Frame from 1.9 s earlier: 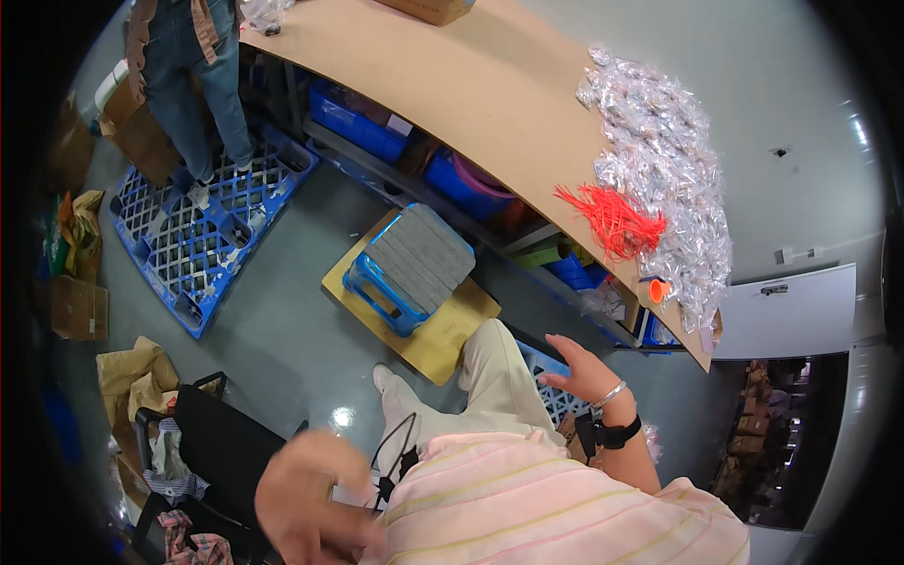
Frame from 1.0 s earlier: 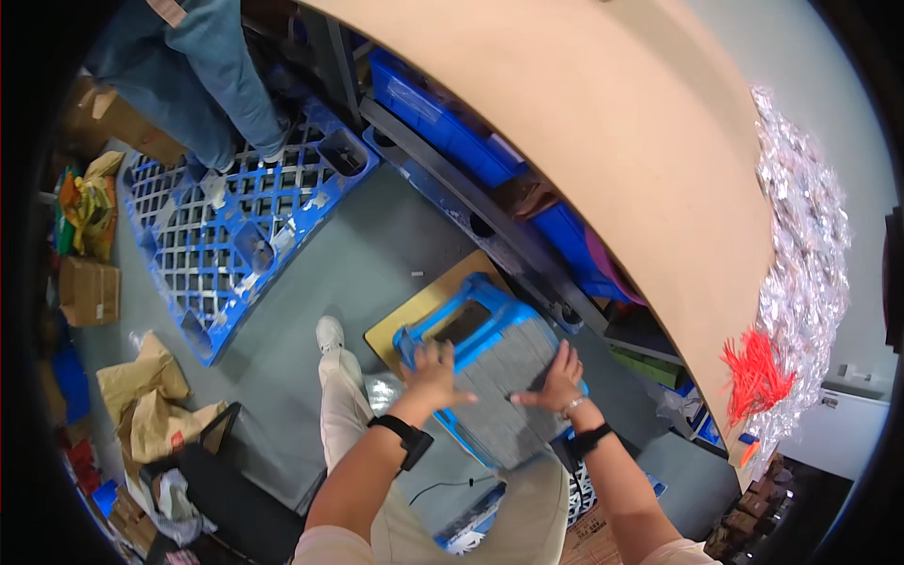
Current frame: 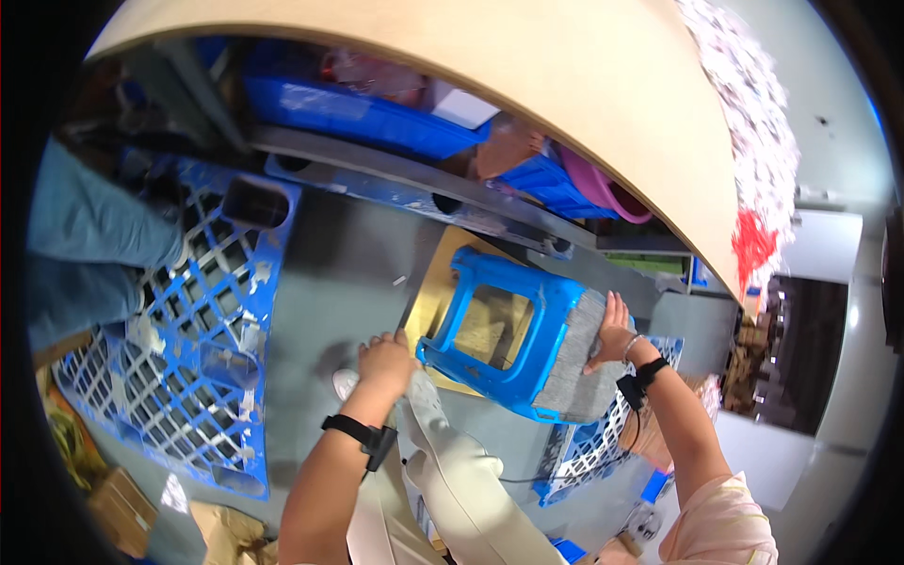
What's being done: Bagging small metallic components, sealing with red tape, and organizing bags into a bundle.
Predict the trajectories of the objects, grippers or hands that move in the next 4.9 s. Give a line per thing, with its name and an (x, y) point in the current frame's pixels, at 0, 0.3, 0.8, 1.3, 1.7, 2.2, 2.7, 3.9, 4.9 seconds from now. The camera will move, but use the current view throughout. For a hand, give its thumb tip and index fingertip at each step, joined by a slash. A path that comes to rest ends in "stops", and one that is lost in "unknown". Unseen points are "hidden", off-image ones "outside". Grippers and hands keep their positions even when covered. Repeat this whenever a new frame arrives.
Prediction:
left hand: (420, 364)/(400, 334) (383, 240)/(376, 196) (383, 118)/(389, 98) (378, 101)/(383, 93) (379, 97)/(390, 88) (466, 111)/(482, 105) (389, 7)/(382, 19) (460, 212)/(474, 246) unknown
right hand: (587, 374)/(614, 293) (581, 341)/(617, 277) (637, 205)/(647, 191) (645, 202)/(653, 188) (591, 141)/(597, 126) (541, 137)/(542, 115) (626, 152)/(636, 130) (605, 273)/(587, 249) (823, 90)/outside

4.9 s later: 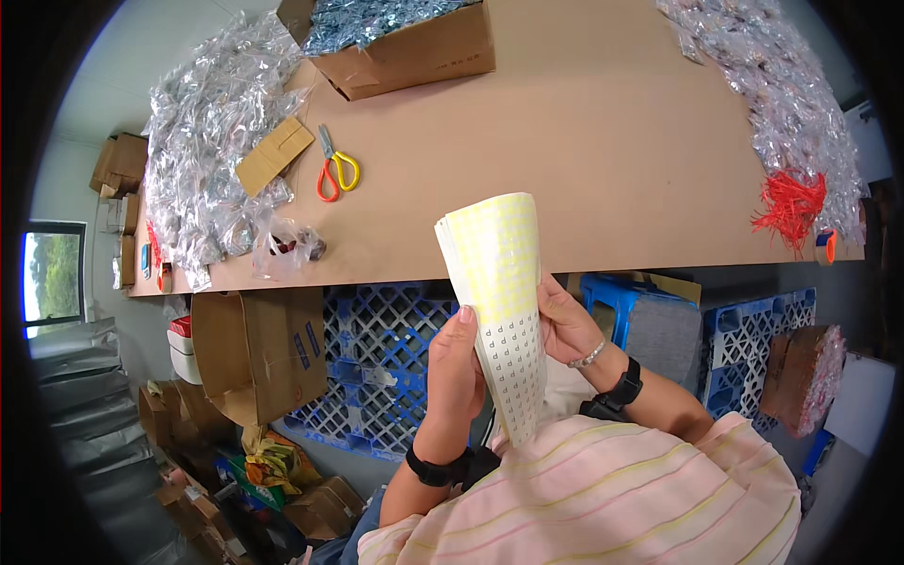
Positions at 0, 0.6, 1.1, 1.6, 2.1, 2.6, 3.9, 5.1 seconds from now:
stack of white sticker sheets: (487, 322) (473, 230) (489, 200) (469, 189) stops
partly used sticker sheet: (503, 318) (519, 229) (516, 219) (518, 221) (523, 217) (523, 218) (492, 209) (478, 218)
left hand: (465, 306)/(496, 299) (483, 214)/(488, 206) (484, 183)/(496, 190) (495, 184)/(507, 195) (499, 178)/(509, 195) (503, 181)/(510, 195) (529, 194)/(522, 195) (509, 213)/(514, 188)
right hand: (543, 284)/(514, 261) (547, 200)/(539, 194) (547, 200)/(540, 204) (551, 202)/(544, 206) (553, 198)/(546, 199) (552, 198)/(547, 196) (536, 213)/(543, 202) (534, 204)/(541, 210)

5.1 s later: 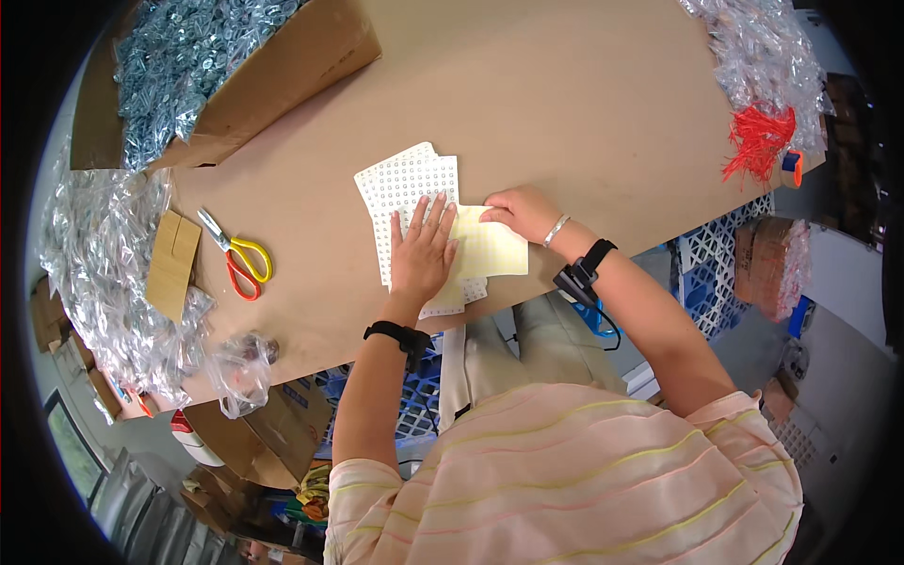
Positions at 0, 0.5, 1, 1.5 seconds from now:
yellow backing paper piece: (492, 242) (491, 245) (552, 240) (589, 171)
right hand: (481, 219)/(489, 218) (500, 231)/(507, 221) (578, 233)/(575, 229) (574, 236)/(588, 204)

